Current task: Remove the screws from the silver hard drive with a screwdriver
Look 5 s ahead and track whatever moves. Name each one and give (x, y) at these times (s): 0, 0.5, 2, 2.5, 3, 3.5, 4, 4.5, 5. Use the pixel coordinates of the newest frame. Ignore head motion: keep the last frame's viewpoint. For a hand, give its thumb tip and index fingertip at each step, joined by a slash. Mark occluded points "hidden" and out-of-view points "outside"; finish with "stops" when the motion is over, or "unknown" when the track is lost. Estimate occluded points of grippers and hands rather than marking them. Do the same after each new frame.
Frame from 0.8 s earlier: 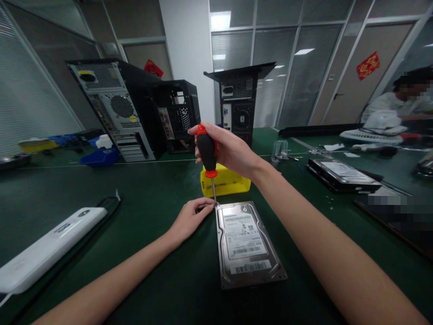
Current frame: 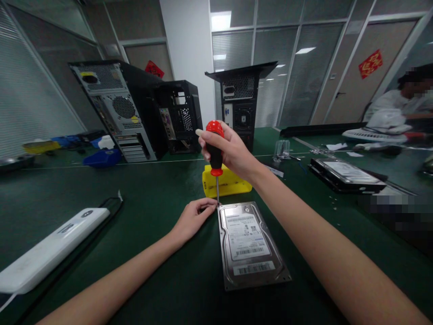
right hand: (202, 133)/(207, 131) (205, 127)/(203, 131) (216, 115)/(206, 130) (203, 130)/(213, 133) (217, 115)/(201, 134) (218, 119)/(204, 118) (201, 128)/(206, 125) (205, 125)/(208, 131) (213, 114)/(201, 136)

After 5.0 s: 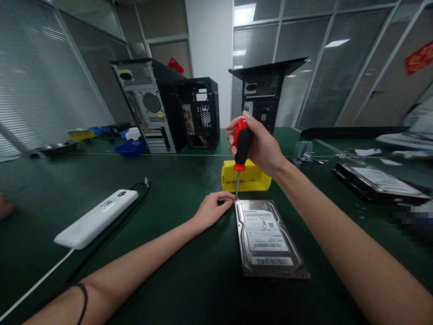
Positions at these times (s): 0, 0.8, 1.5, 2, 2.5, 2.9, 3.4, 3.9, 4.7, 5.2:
left hand: (234, 202)/(238, 200) (234, 204)/(239, 199) (236, 202)/(240, 198) (228, 198)/(228, 185) (225, 194)/(218, 176) (228, 196)/(225, 180) (228, 197)/(226, 183) (234, 198)/(236, 188) (246, 214)/(246, 196) (246, 215)/(246, 197)
right hand: (247, 109)/(232, 130) (229, 131)/(234, 131) (232, 127)/(227, 133) (230, 135)/(233, 130) (227, 137)/(230, 133) (228, 137)/(230, 133) (227, 137)/(231, 134) (233, 128)/(239, 129) (240, 120)/(237, 126) (234, 128)/(239, 127)

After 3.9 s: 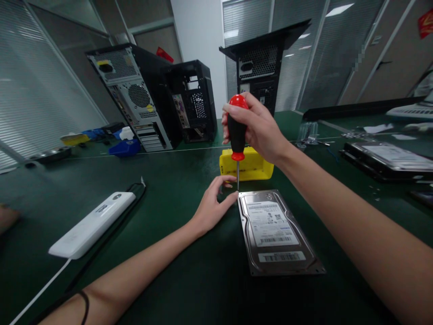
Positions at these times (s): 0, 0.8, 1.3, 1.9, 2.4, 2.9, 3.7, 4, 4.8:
red and black screwdriver: (237, 141) (242, 140) (241, 140) (242, 145) (235, 146) (237, 142) (231, 142) (239, 141) (363, 196)
left hand: (235, 191)/(237, 180) (250, 208)/(249, 187) (250, 208)/(249, 190) (250, 209)/(246, 185) stops
right hand: (226, 108)/(234, 110) (234, 95)/(231, 107) (227, 108)/(234, 109) (221, 100)/(232, 110) (226, 98)/(217, 121) (236, 88)/(216, 111) (219, 106)/(218, 116) (214, 117)/(229, 115) (313, 169)/(313, 172)

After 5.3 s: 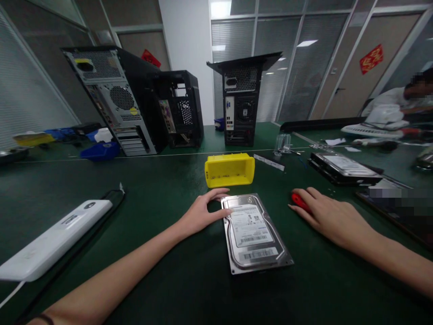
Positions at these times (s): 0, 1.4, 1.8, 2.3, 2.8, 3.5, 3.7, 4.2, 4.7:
red and black screwdriver: (325, 218) (333, 223) stops
silver hard drive with white label: (252, 230) (252, 230) (252, 230) (252, 230) (240, 239) (224, 249) stops
tiny metal screw: hidden hidden (265, 211) (250, 193) (242, 198) (236, 198) (235, 201) stops
left hand: (231, 212)/(230, 190) (231, 210)/(231, 191) (232, 212)/(232, 195) (233, 211)/(232, 194) (234, 216)/(236, 199) (232, 206)/(235, 206) stops
right hand: (294, 207)/(293, 194) (338, 210)/(327, 205) (267, 211)/(265, 213) (254, 194)/(252, 196) (243, 201)/(242, 201) (239, 200)/(238, 201) (238, 202)/(236, 203) stops

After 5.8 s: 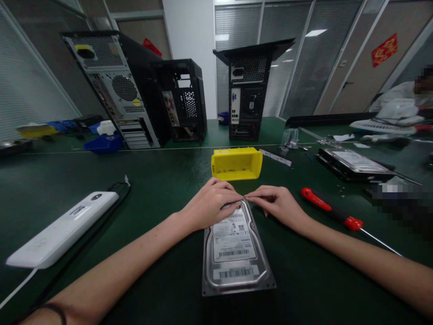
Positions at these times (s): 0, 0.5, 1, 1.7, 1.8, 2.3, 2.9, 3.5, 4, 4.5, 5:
red and black screwdriver: (345, 218) (345, 218) (324, 196) (274, 141) (275, 141) (274, 140) (271, 144) (258, 145) (257, 145) (253, 145) (248, 145)
left hand: (240, 206)/(249, 202) (238, 205)/(247, 202) (239, 205)/(248, 200) (243, 216)/(255, 204) (243, 215)/(255, 203) (243, 217)/(254, 203) (242, 215)/(253, 202) (241, 213)/(253, 204) (239, 205)/(245, 199) stops
right hand: (250, 199)/(244, 200) (299, 190)/(300, 172) unknown

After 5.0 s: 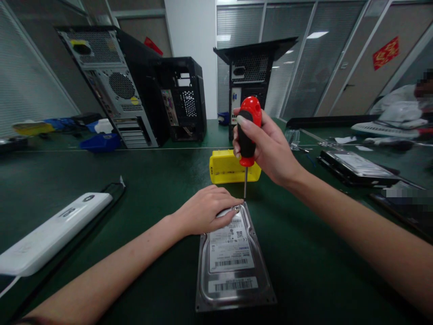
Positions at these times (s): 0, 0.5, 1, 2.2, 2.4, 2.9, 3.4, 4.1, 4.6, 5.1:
red and black screwdriver: (248, 148) (255, 147) stops
right hand: (240, 121)/(237, 116) (249, 113)/(248, 111) (245, 117)/(251, 110) (254, 112)/(247, 104) (250, 116)/(254, 107) (258, 103)/(250, 114) (253, 111)/(253, 114) (255, 111)/(250, 117) (244, 121)/(253, 115) (255, 113)/(252, 116)

